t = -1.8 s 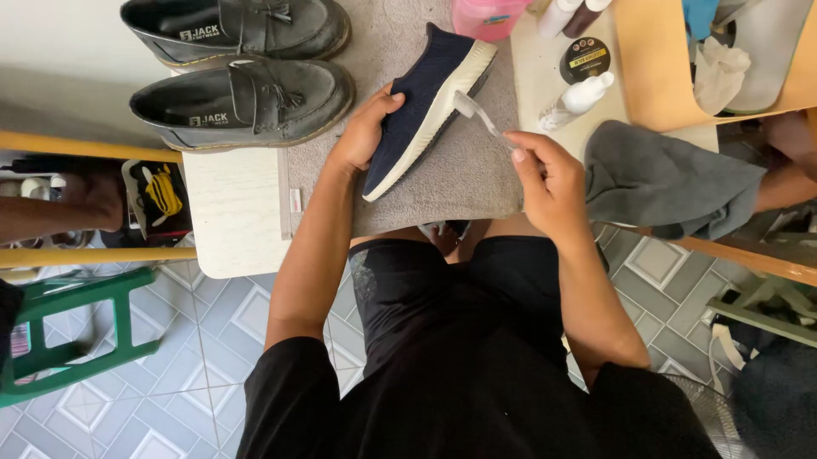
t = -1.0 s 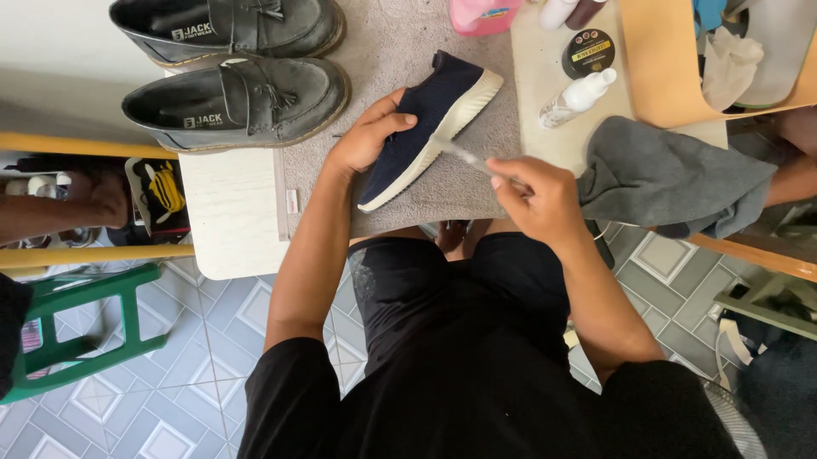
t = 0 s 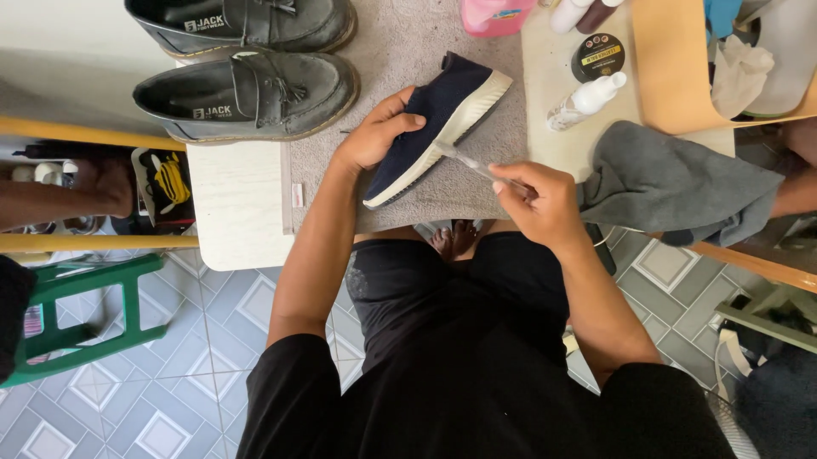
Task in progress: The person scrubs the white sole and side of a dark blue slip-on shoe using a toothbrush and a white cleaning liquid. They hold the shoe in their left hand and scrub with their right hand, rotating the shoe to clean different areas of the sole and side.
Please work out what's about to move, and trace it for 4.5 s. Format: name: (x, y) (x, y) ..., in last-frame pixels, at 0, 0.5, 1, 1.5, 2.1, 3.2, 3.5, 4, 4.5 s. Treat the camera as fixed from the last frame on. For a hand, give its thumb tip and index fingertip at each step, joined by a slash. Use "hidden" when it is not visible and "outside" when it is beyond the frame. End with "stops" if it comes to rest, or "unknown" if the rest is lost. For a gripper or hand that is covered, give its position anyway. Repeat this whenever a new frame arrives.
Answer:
clear gray toothbrush: (476, 166) (476, 160) (487, 146) (492, 136) (498, 137) (483, 158) (484, 157) (499, 133) (507, 118)
right hand: (498, 183)/(490, 171) (502, 176)/(491, 165) (511, 165)/(500, 151) (513, 159)/(507, 148) (515, 160)/(512, 149) (505, 178)/(496, 165) (509, 173)/(501, 161) (523, 152)/(512, 138) (530, 141)/(520, 128)

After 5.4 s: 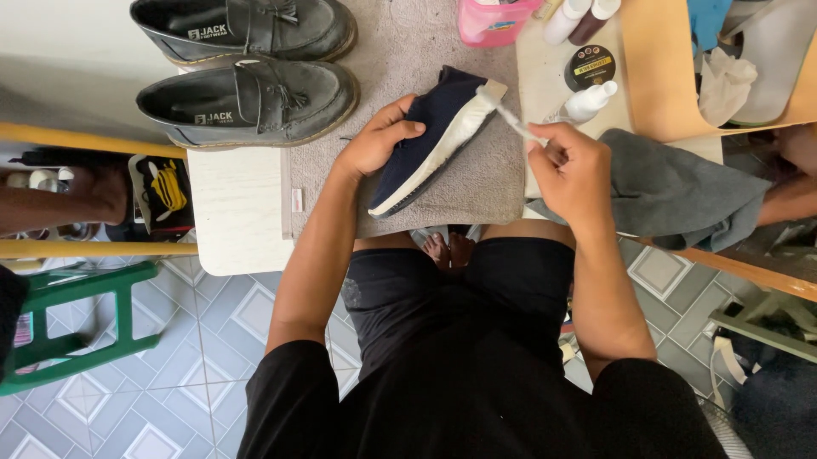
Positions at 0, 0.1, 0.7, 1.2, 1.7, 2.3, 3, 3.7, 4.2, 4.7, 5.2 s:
dark blue slip-on shoe with white sole: (435, 138) (437, 138) (441, 139) (440, 139) (439, 138) (438, 139) (437, 138) (434, 145) (455, 238) (444, 142) (440, 134)
clear gray toothbrush: (513, 120) (502, 137) (510, 130) (525, 118) (502, 145) (502, 143) (509, 141) (489, 160) (506, 247) (511, 145) (512, 130)
left hand: (426, 131)/(429, 126) (427, 131)/(429, 126) (431, 138)/(427, 129) (431, 137)/(426, 130) (430, 137)/(429, 129) (428, 135)/(427, 127) (428, 134)/(426, 128) (424, 139)/(425, 132) (449, 226)/(448, 224) (435, 136)/(436, 125) (432, 130)/(430, 120)
right hand: (537, 145)/(529, 133) (535, 148)/(526, 136) (536, 151)/(528, 138) (546, 142)/(540, 129) (525, 164)/(514, 150) (530, 155)/(521, 145) (533, 160)/(522, 148) (515, 175)/(505, 164) (522, 263)/(514, 254) (537, 165)/(527, 150) (537, 150)/(524, 135)

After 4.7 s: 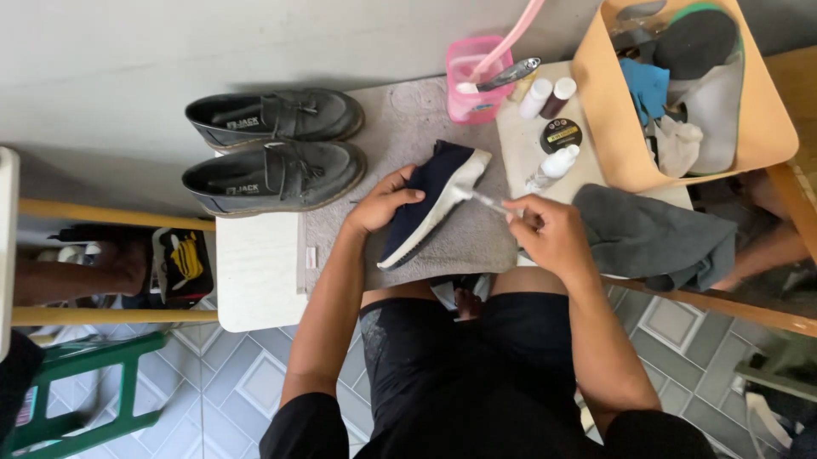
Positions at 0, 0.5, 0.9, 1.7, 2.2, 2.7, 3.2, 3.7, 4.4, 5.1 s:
clear gray toothbrush: (490, 203) (490, 190) (469, 206) (478, 204) (471, 208) (466, 215) (474, 211) (480, 201) (477, 197) (493, 179)
left hand: (424, 196)/(425, 188) (421, 192)/(420, 183) (422, 192)/(420, 182) (420, 191)/(414, 183) (419, 190)/(411, 182) stops
right hand: (514, 219)/(504, 207) (513, 207)/(501, 195) (501, 215)/(488, 202) (504, 216)/(491, 204) (498, 222)/(486, 211) (491, 229)/(480, 216) (489, 223)/(479, 212) (497, 217)/(487, 204) (498, 214)/(485, 200) (511, 196)/(503, 185)

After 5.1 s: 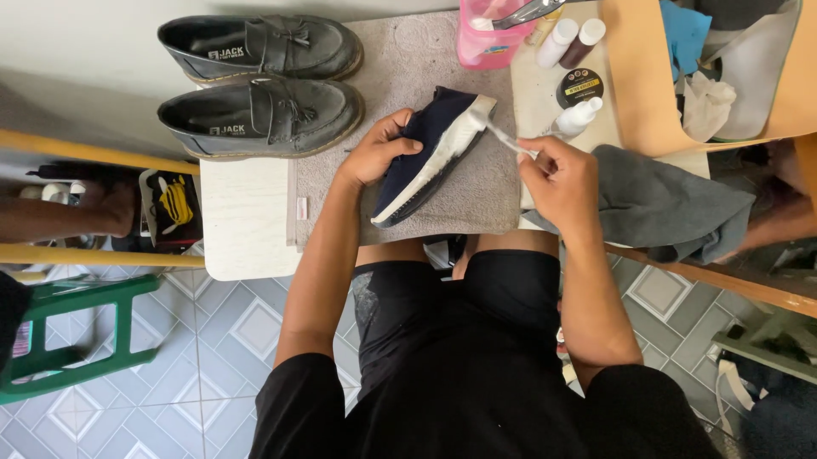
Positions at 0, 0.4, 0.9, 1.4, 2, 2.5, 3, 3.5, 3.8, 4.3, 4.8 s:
clear gray toothbrush: (506, 138) (490, 157) (493, 150) (515, 127) (509, 129) (484, 161) (459, 181) (438, 205) (437, 214) (447, 210) (462, 198)
right hand: (525, 158)/(516, 145) (512, 175)/(502, 161) (517, 168)/(505, 156) (536, 148)/(527, 135) (529, 149)/(522, 135) (507, 178)/(498, 164) (481, 200)/(469, 187) (465, 216)/(452, 205) (463, 223)/(451, 212) (472, 220)/(461, 208) (486, 208)/(473, 196)

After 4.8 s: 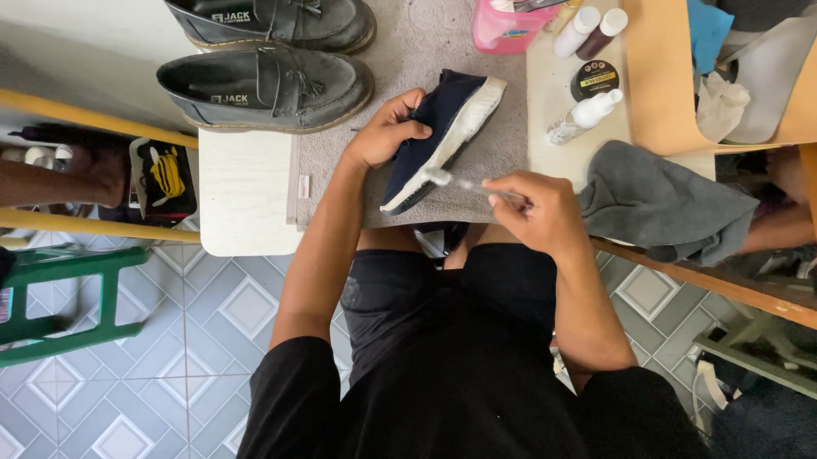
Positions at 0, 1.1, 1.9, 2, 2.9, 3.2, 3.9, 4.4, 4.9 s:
clear gray toothbrush: (471, 185) (495, 155) (512, 126) (491, 148) (490, 154) (500, 148) (485, 162) (480, 160) (488, 152)
right hand: (494, 196)/(483, 183) (509, 172)/(502, 159) (528, 148)/(520, 134) (517, 168)/(508, 153) (513, 172)/(503, 157) (510, 174)/(503, 159) (503, 181)/(496, 167) (501, 178)/(492, 163) (508, 172)/(499, 156)

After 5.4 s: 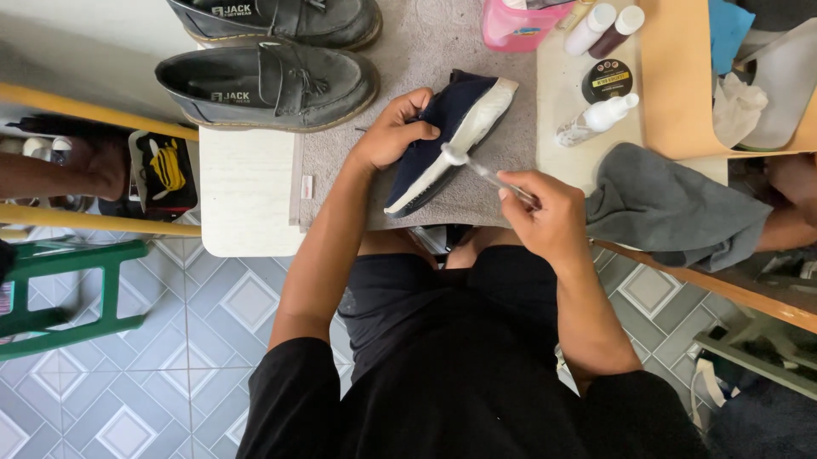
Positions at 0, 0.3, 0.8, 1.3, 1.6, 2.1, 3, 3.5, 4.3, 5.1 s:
clear gray toothbrush: (485, 173) (475, 177) (454, 195) (445, 210) (425, 228) (427, 224) (484, 172) (509, 145) (497, 149) (513, 122)
right hand: (505, 192)/(496, 178) (497, 196)/(491, 184) (475, 212)/(469, 202) (468, 226)/(462, 215) (449, 240)/(439, 232) (452, 236)/(444, 228) (498, 194)/(494, 182) (525, 166)/(522, 154) (520, 165)/(511, 154) (535, 146)/(527, 133)

